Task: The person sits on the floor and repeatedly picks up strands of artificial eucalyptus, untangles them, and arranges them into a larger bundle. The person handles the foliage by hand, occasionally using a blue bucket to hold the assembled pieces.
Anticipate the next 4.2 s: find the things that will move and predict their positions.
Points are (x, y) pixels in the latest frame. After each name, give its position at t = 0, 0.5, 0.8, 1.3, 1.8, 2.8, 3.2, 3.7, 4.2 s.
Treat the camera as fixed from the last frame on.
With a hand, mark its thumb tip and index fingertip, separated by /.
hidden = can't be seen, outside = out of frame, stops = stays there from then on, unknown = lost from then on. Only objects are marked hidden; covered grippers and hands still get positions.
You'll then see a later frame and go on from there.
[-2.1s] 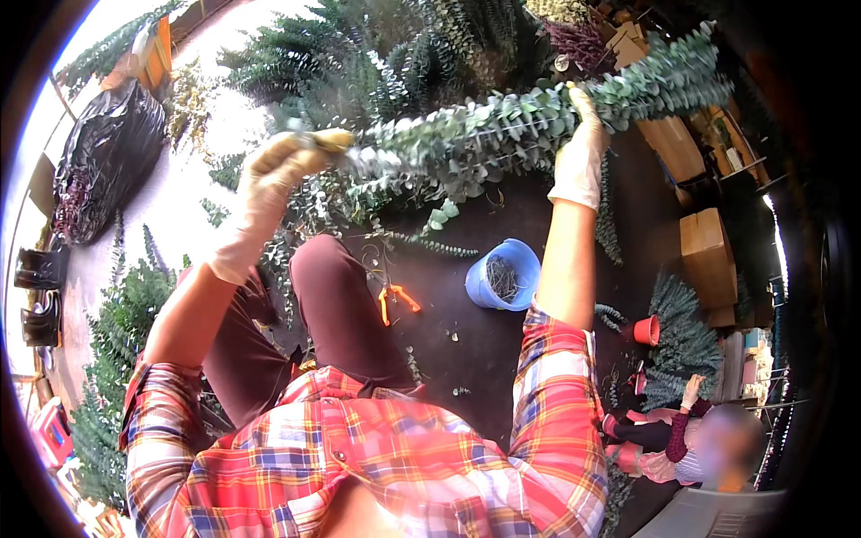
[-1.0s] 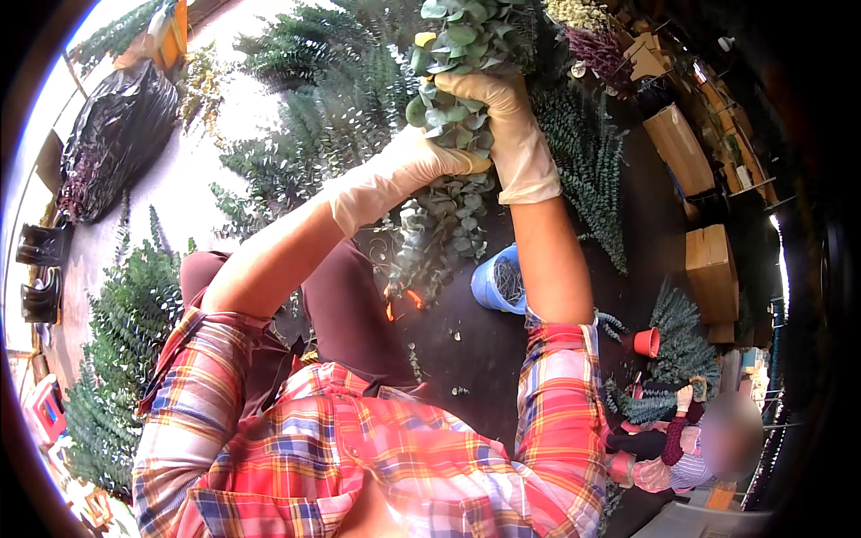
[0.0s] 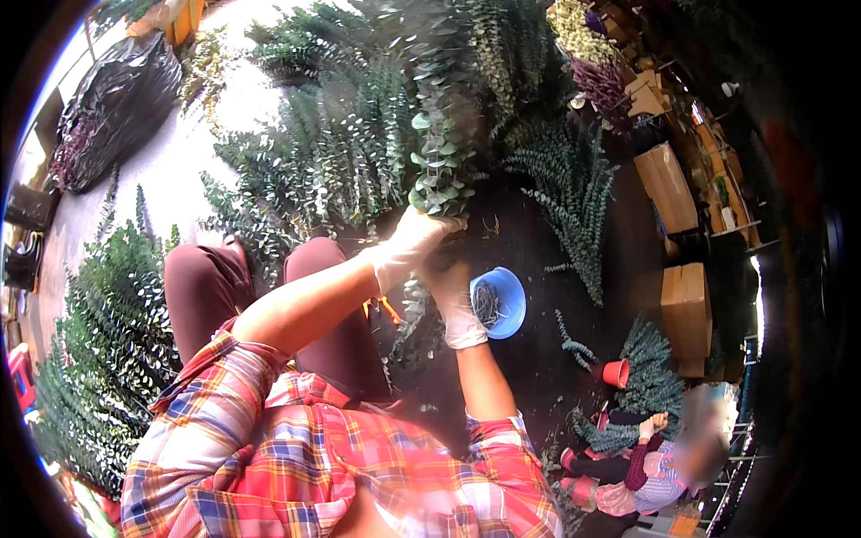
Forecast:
long eucalyptus bundle: (441, 161) (560, 251) (565, 286) (582, 298) (589, 392) (590, 420) (590, 422) (595, 425) (599, 426)
left hand: (470, 222)/(465, 194) (437, 232)/(429, 223) (438, 240)/(436, 239) (420, 237)/(420, 240) (421, 237)/(421, 239) (410, 228)/(410, 232) stops
right hand: (427, 248)/(432, 241) (513, 313)/(530, 312) (526, 336)/(547, 338) (538, 350)/(553, 355) (547, 403)/(555, 404) (550, 429)/(548, 432) (549, 432)/(547, 435) (554, 435)/(552, 439) (557, 434)/(554, 439)

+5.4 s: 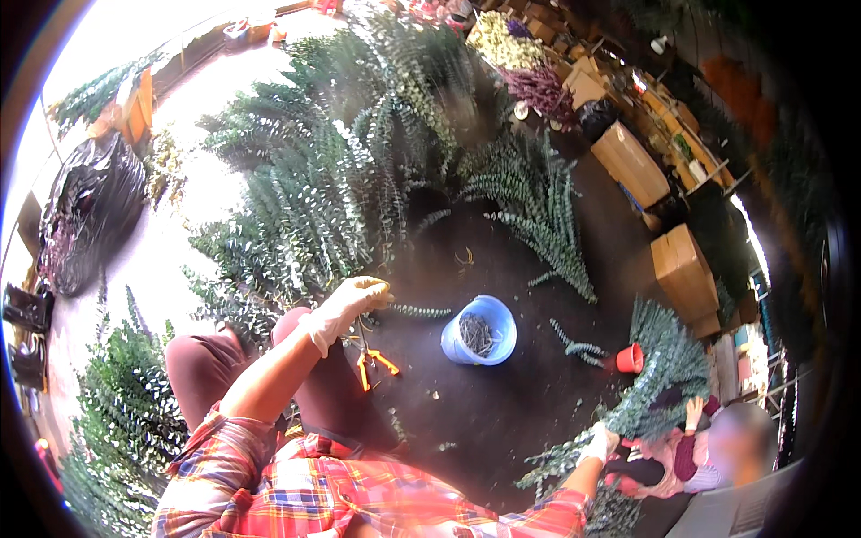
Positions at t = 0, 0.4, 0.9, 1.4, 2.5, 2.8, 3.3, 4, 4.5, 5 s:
long eucalyptus bundle: (626, 414) (605, 414) (536, 431) (578, 417) hidden hidden hidden hidden hidden hidden
leafy eucalyptus bunch: hidden hidden hidden hidden hidden hidden (248, 301) (220, 300) stops
left hand: (386, 286)/(390, 286) (382, 284)/(385, 285) (372, 282)/(371, 285) (314, 259)/(314, 258) (219, 288)/(227, 289) (232, 291)/(240, 294) (227, 300)/(231, 302) (214, 273)/(225, 275) (206, 287)/(219, 288) (204, 282)/(216, 288)
right hand: (599, 423)/(602, 422) (572, 436)/(575, 442) (509, 446)/(512, 450) (544, 440)/(554, 450) (288, 275)/(288, 265) (268, 275)/(274, 259) (262, 295)/(260, 283) (268, 318)/(264, 325) (288, 265)/(302, 231) (290, 279)/(294, 247)

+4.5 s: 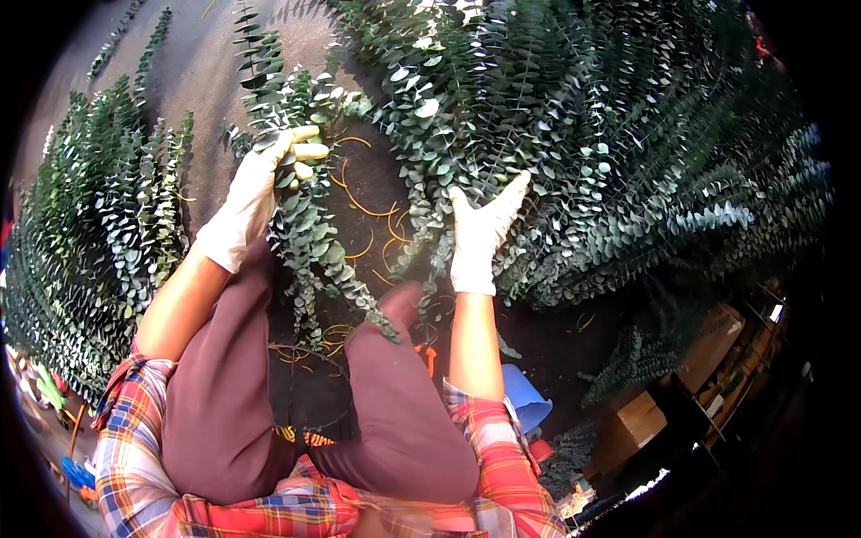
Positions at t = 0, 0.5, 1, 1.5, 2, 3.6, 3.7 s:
left hand: (288, 129)/(315, 132) (288, 125)/(311, 127) (294, 129)/(319, 122) (294, 133)/(325, 120) (301, 142)/(332, 135) (312, 133)/(324, 121) (315, 133)/(327, 116)
right hand: (459, 190)/(527, 174) (441, 218)/(494, 180) (483, 252)/(545, 216) (400, 273)/(405, 218) (375, 288)/(357, 242) (399, 165)/(403, 135) (380, 171)/(382, 138)

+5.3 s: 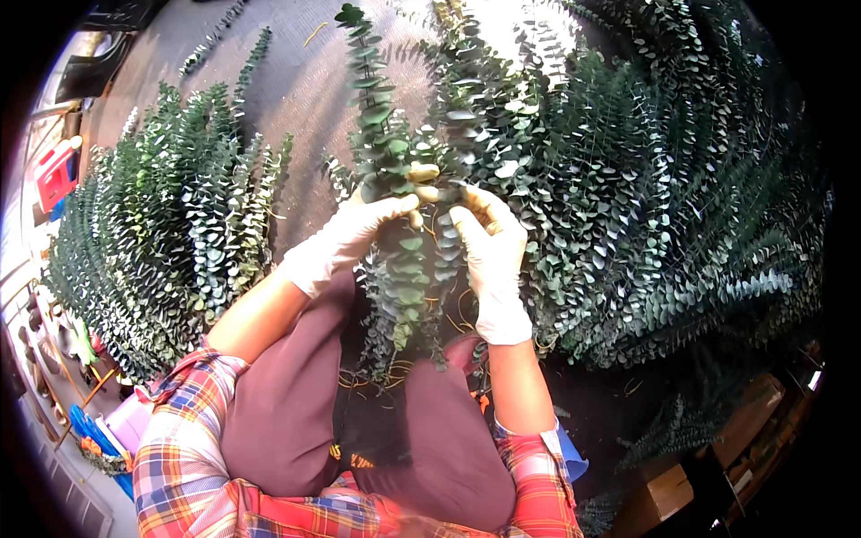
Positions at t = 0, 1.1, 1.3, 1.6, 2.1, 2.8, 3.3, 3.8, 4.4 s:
leafy eucalyptus bunch: (390, 199) (374, 206) (378, 202) (374, 205) stops
left hand: (416, 196)/(427, 176) (403, 192)/(416, 171) (405, 196)/(418, 168) (388, 186)/(404, 177) (386, 185)/(400, 177) (391, 189)/(403, 182) (378, 184)/(391, 185) (388, 189)/(401, 182) (396, 199)/(410, 191)
right hand: (457, 210)/(467, 186) (474, 226)/(484, 182) (435, 249)/(430, 212) (420, 249)/(418, 215) (538, 223)/(539, 211) (569, 180)/(570, 164) (535, 234)/(552, 206) (600, 244)/(600, 228) (468, 264)/(457, 252)

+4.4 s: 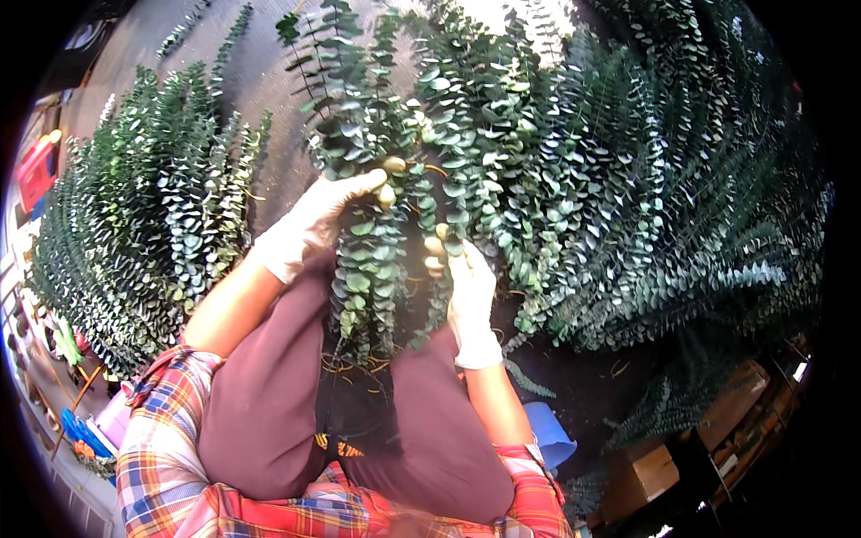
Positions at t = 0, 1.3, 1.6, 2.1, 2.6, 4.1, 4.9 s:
left hand: (384, 175)/(398, 167) (384, 175)/(396, 171) (385, 177)/(397, 174) (381, 190)/(389, 186) (386, 185)/(398, 174) (381, 177)/(402, 166) (362, 192)/(386, 161)
right hand: (457, 244)/(446, 232) (577, 211)/(570, 193) (510, 216)/(504, 201) (430, 252)/(421, 239) (404, 262)/(392, 257) (393, 212)/(394, 184) (464, 215)/(481, 185)

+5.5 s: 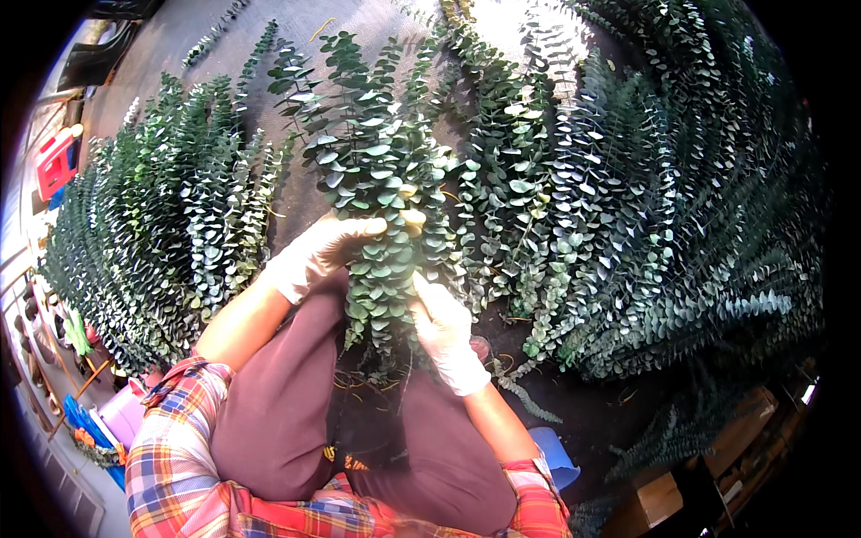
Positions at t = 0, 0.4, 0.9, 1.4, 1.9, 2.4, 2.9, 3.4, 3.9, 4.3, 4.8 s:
leafy eucalyptus bunch: (379, 222) (367, 218) (369, 221) (368, 221) (364, 211) (359, 212) (368, 214) stops
left hand: (384, 222)/(405, 199) (379, 214)/(400, 202) (382, 215)/(396, 202) (383, 214)/(401, 200) (372, 204)/(387, 185) (373, 210)/(390, 182) (377, 217)/(387, 214) (369, 204)/(388, 198) (375, 210)/(392, 204) (380, 211)/(401, 207) (379, 205)/(396, 187)
right hand: (414, 302)/(412, 272) (486, 213)/(507, 184) (503, 202)/(507, 184) (488, 190)/(498, 167) (513, 201)/(533, 175) (516, 232)/(517, 211) (460, 262)/(450, 233) (453, 252)/(463, 221) (517, 180)/(519, 151) (423, 237)/(411, 194) (492, 174)/(505, 151)

